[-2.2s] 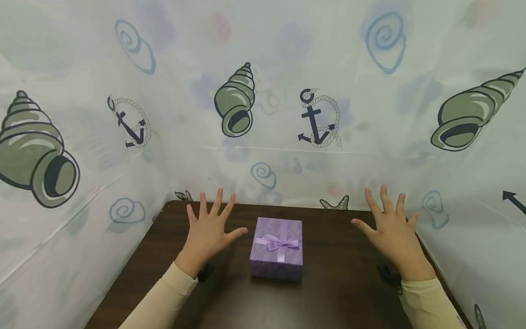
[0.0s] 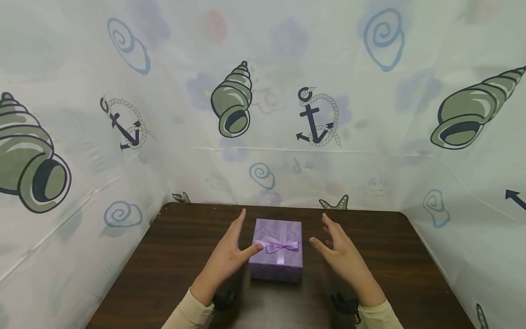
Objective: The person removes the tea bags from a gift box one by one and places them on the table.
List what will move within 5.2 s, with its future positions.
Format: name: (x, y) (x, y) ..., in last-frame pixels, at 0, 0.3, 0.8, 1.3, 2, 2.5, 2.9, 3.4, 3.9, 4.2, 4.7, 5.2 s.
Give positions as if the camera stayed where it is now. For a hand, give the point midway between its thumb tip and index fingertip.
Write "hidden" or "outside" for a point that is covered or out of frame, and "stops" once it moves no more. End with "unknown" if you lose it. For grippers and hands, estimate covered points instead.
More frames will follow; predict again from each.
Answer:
purple gift box lid with bow: (277, 244) (277, 244) (277, 244) (278, 243) (280, 240) (279, 239) (279, 237) (278, 232) (270, 228) (261, 226) (243, 225) (223, 223)
left hand: (246, 227) (248, 233) (253, 242) (257, 246) (261, 246) (261, 244) (260, 242) (256, 236) (247, 235) (239, 233) (221, 232) (199, 231)
right hand: (309, 225) (296, 237) (289, 249) (289, 248) (291, 246) (291, 245) (292, 244) (291, 239) (282, 236) (273, 235) (257, 234) (236, 231)

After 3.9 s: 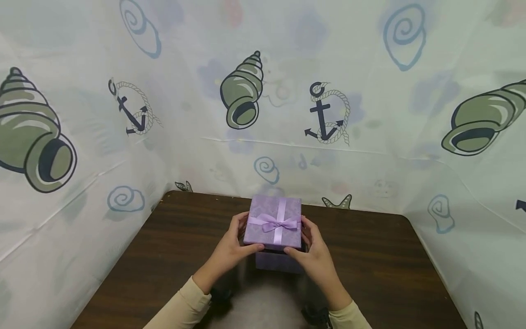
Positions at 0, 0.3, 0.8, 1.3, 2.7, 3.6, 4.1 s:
purple gift box lid with bow: (274, 223) (265, 220) (248, 219) (229, 216) (205, 229) (211, 227) (212, 226)
left hand: (250, 229) (242, 226) (224, 224) (202, 221) (181, 233) stops
right hand: (285, 232) (276, 230) (260, 228) (240, 225) (219, 240) (219, 247) (221, 246)

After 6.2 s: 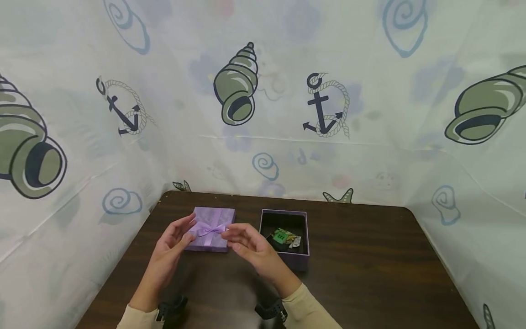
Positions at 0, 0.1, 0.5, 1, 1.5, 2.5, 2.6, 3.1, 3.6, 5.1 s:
left hand: (186, 227) (189, 225) (212, 221) (236, 217) (257, 223) (265, 229) stops
right hand: (223, 237) (226, 234) (242, 225) (253, 219) (263, 215) (268, 220) (267, 222) (266, 230) (265, 238) (270, 242)

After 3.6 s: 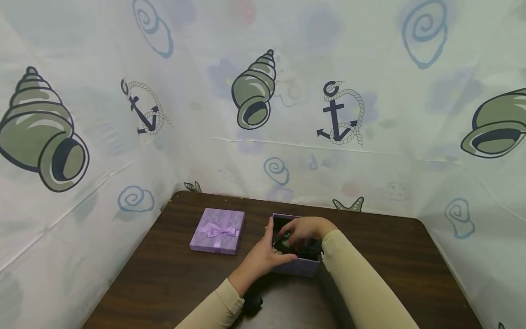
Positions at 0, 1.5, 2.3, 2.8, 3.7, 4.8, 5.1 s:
green tea bag packet: (287, 244) (294, 249) (291, 248) (287, 250) (290, 237) (304, 225) (319, 223)
right hand: (275, 242) (280, 246) (286, 247) (280, 250) (287, 227) (307, 218) (321, 218)

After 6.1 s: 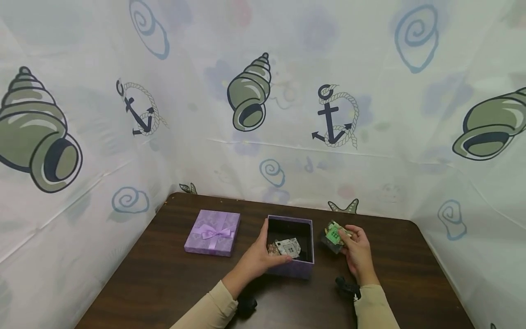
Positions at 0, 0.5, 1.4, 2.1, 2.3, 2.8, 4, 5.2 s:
right hand: (335, 227) (326, 233) (316, 240) (316, 241) (316, 240) (318, 238) (296, 228) (274, 235)

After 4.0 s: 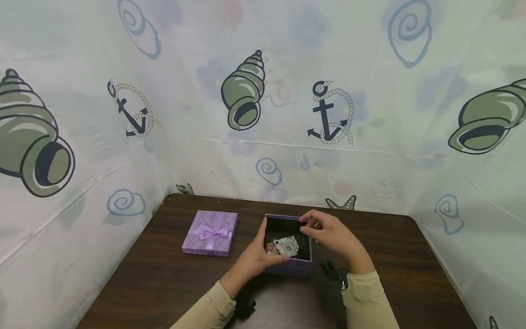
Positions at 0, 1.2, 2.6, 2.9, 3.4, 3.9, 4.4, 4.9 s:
white tea bag packet: (286, 246) (286, 246) (280, 247) (279, 247) (273, 237) (274, 236) (275, 227) (284, 217)
right hand: (293, 226) (272, 234) (274, 249) (278, 249) (263, 236) (266, 235) (265, 227) (275, 214)

